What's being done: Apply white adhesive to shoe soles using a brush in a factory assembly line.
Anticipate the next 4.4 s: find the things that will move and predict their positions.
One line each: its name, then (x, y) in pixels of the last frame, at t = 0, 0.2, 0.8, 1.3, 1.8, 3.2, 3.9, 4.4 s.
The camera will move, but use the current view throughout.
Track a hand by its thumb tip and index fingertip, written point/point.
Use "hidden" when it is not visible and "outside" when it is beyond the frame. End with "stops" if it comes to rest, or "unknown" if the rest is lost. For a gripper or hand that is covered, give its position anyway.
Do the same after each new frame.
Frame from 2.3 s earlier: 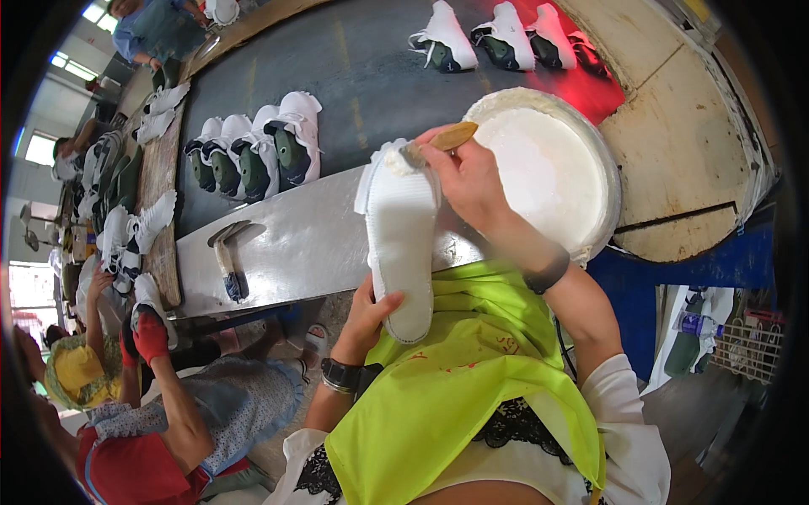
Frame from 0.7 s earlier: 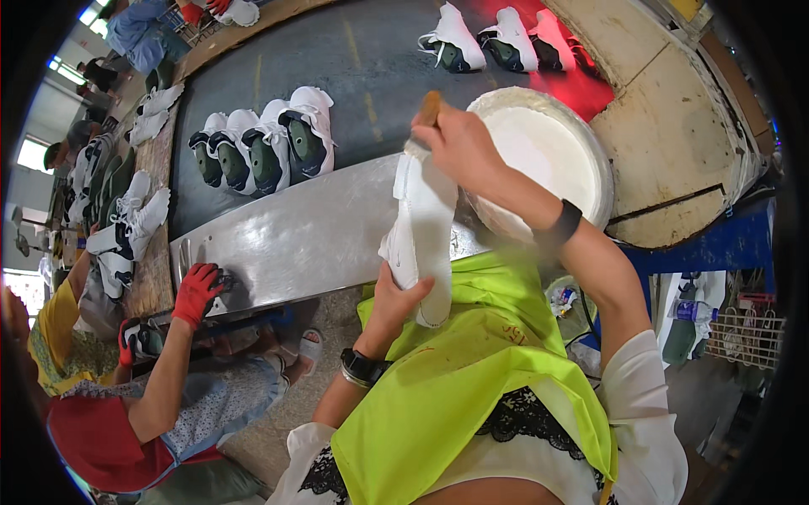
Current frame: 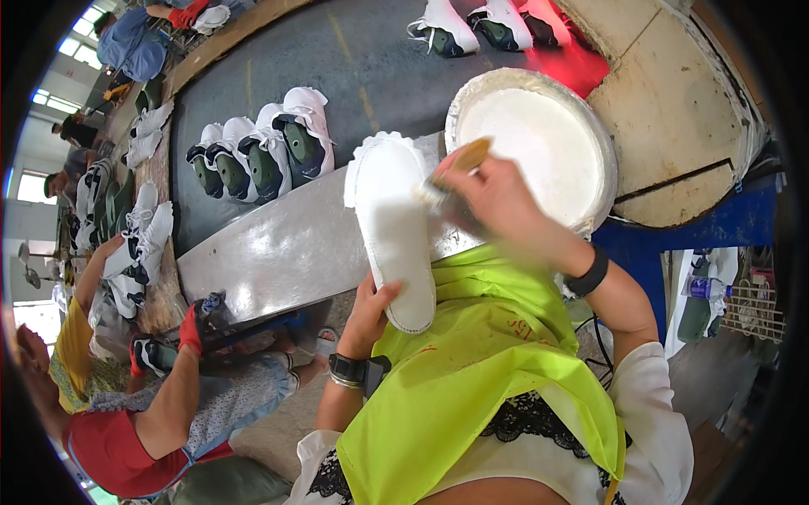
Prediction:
wooden-handled glue brush: (455, 170) (511, 136) (400, 168) (437, 176) (391, 210) (561, 121) (579, 162) (574, 151)
white sneaker on green last: (393, 232) (386, 230) (377, 233) (369, 237) (374, 241) (495, 42) stops
white sneaker on green last: (305, 133) (305, 133) (305, 133) (305, 133) (305, 133) (305, 133) (387, 113) (406, 195)
left hand: (399, 284)/(403, 264) (385, 283)/(395, 267) (379, 284)/(390, 266) (374, 287)/(386, 267) (380, 288)/(389, 269) (384, 93)/(333, 71) (347, 142)/(346, 141) (414, 246)/(354, 201)
right hand: (450, 178)/(447, 165) (502, 140)/(506, 133) (389, 178)/(390, 170) (427, 166)/(431, 168) (377, 204)/(391, 205) (562, 121)/(551, 116) (575, 159)/(565, 153) (573, 147)/(570, 147)

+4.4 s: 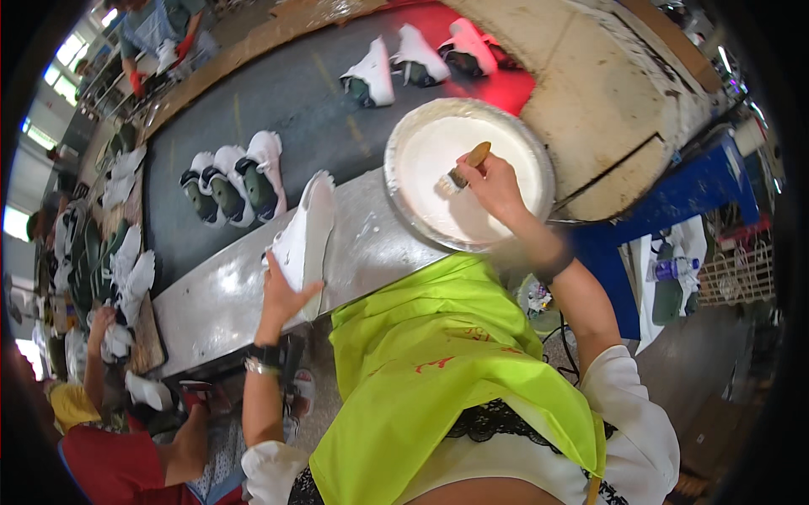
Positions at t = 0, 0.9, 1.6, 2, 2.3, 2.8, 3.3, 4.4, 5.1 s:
wooden-handled glue brush: (464, 169) (380, 163) (384, 213) (327, 188) (321, 199) (368, 216) (350, 236) (466, 157) (476, 181)
white sneaker on green last: (305, 242) (352, 263) (334, 266) (344, 268) (348, 280) (323, 276) (320, 261) (331, 76) (331, 76)
white sneaker on green last: (262, 177) (262, 177) (262, 177) (262, 177) (262, 177) (262, 177) (262, 177) (282, 157) (278, 267)
left hand: (323, 288)/(266, 252) (361, 308)/(335, 273) (351, 310)/(329, 276) (363, 306)/(336, 275) (364, 304)/(338, 275) (341, 317)/(328, 285) (326, 306)/(324, 283) (305, 172)/(266, 177) (257, 280)/(240, 277)
right hand: (461, 166)/(461, 166) (381, 163)/(378, 160) (374, 206)/(379, 206) (321, 190)/(325, 187) (314, 206)/(326, 205) (362, 210)/(366, 208) (343, 245)/(345, 239) (470, 150)/(463, 148) (481, 170)/(473, 166)

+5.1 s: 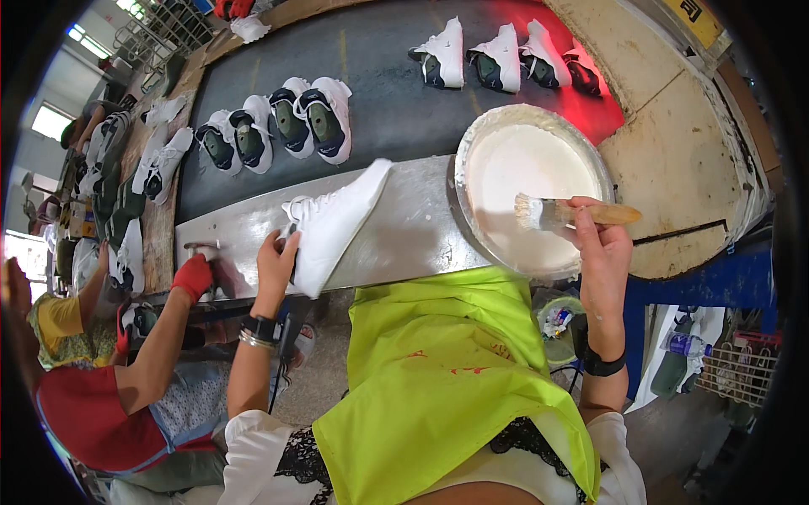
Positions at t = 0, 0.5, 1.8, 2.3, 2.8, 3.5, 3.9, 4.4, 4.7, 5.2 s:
wooden-handled glue brush: (573, 213) (519, 181) (477, 181) (413, 164) (455, 158) (429, 161) (410, 121) (427, 201) (519, 153) (554, 150)
white sneaker on green last: (334, 225) (334, 227) (411, 241) (415, 256) (390, 244) (367, 251) (372, 253) (365, 241) (398, 70) (420, 42)
left hand: (310, 233)/(291, 224) (328, 254)/(302, 197) (414, 276)/(395, 238) (421, 276)/(389, 240) (391, 284)/(381, 247) (365, 290)/(366, 260) (369, 290)/(366, 257) (361, 278)/(362, 249) (404, 71)/(411, 74) (435, 75)/(399, 36)
right hand: (582, 206)/(573, 198) (518, 182)/(526, 185) (466, 176)/(470, 184) (409, 170)/(415, 169) (443, 156)/(452, 162) (417, 171)/(424, 177) (396, 122)/(414, 127) (419, 205)/(428, 201) (521, 149)/(519, 144) (556, 146)/(550, 143)

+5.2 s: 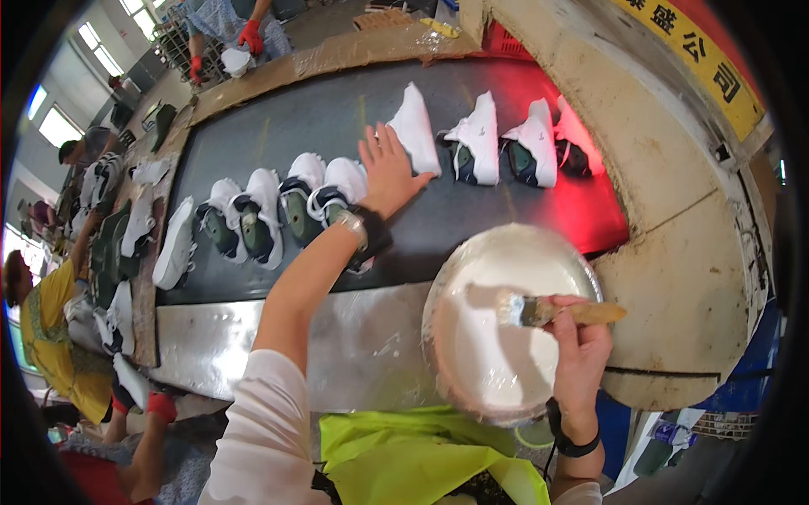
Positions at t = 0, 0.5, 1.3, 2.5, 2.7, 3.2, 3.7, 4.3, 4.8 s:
wooden-handled glue brush: (556, 312) (551, 349) (512, 328) (363, 354) (411, 287) (382, 303) (375, 284) (399, 315) (398, 348)
white sneaker on green last: (344, 202) (347, 191) (286, 347) (362, 377) (364, 374) (376, 369) (378, 372) (345, 369) (331, 368)
left hand: (427, 174)/(388, 127) (361, 198)/(346, 206) (298, 393)/(250, 358) (356, 433)/(358, 398) (355, 430)/(357, 397) (366, 423)/(356, 385) (372, 420)/(358, 381) (336, 425)/(346, 397) (323, 422)/(338, 400)
right hand: (559, 310)/(553, 301) (554, 347)/(550, 337) (512, 326)/(513, 318) (361, 347)/(366, 338) (395, 293)/(403, 290) (375, 305)/(381, 296) (359, 299)/(379, 296) (388, 322)/(399, 314) (393, 348)/(399, 340)

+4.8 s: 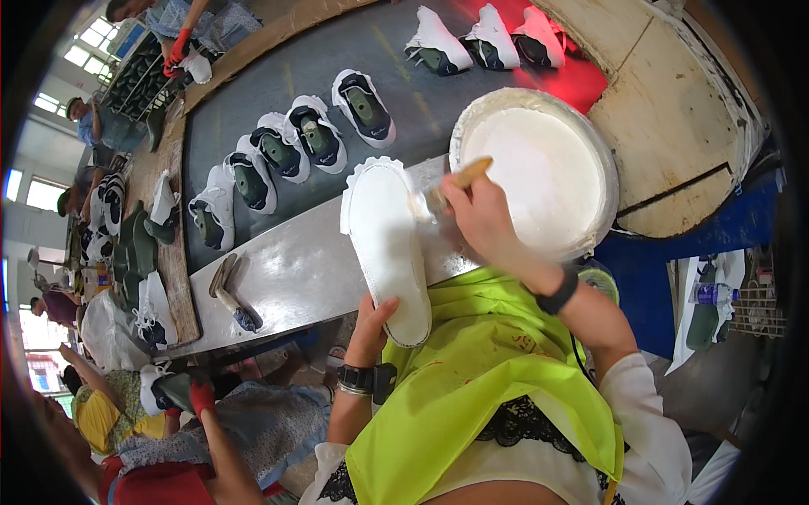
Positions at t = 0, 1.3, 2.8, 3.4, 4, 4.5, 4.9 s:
wooden-handled glue brush: (451, 187) (538, 148) (577, 213) (548, 176) (525, 146) (479, 148) (496, 169)
white sneaker on green last: (388, 250) (445, 59) stops
white sneaker on green last: (363, 109) (329, 116) (396, 210) (362, 278) (435, 249) (453, 258) (442, 264)
left hand: (393, 298)/(401, 281) (372, 132)/(361, 118) (383, 233)/(359, 210) (332, 304)/(318, 281) (385, 251)/(428, 241) (411, 266)/(444, 262) (407, 264)/(437, 257)
right hand: (447, 184)/(449, 183) (542, 146)/(534, 142) (586, 206)/(574, 197) (546, 172)/(545, 168) (518, 145)/(517, 142) (474, 149)/(474, 158) (490, 172)/(495, 179)

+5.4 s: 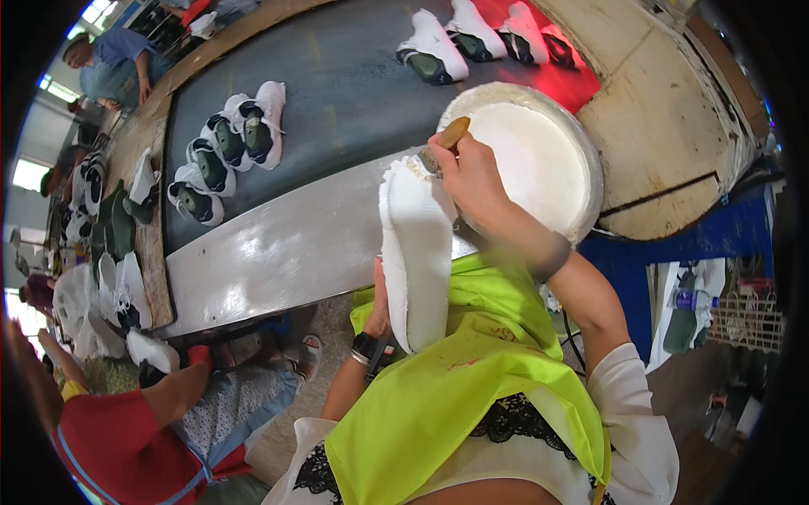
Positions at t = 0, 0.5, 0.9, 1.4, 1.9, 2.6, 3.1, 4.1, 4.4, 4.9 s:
wooden-handled glue brush: (439, 146) (400, 144) (388, 182) (414, 159) (427, 191) (535, 159) (543, 146) (514, 160) (492, 151) (416, 176)
white sneaker on green last: (417, 252) (423, 258) (421, 266) (429, 260) (401, 256) (379, 62) (392, 42) stops
white sneaker on green last: (263, 125) (263, 125) (263, 125) (263, 125) (263, 125) (263, 125) (277, 108) (316, 225) (355, 249) (392, 254)
left hand: (376, 255)/(415, 250) (382, 250)/(420, 246) (381, 251)/(422, 246) (385, 252)/(423, 247) (370, 256)/(406, 248) (370, 63)/(351, 76) (299, 114)/(263, 118) (287, 258)/(323, 233) (333, 263)/(362, 245) (352, 255)/(388, 253)
right hand: (438, 151)/(441, 149) (394, 154)/(409, 152) (383, 198)/(387, 188) (412, 161)/(420, 157) (430, 193)/(430, 188) (533, 158)/(528, 154) (549, 142)/(541, 140) (511, 157)/(511, 152) (490, 151)/(496, 154) (410, 173)/(409, 172)

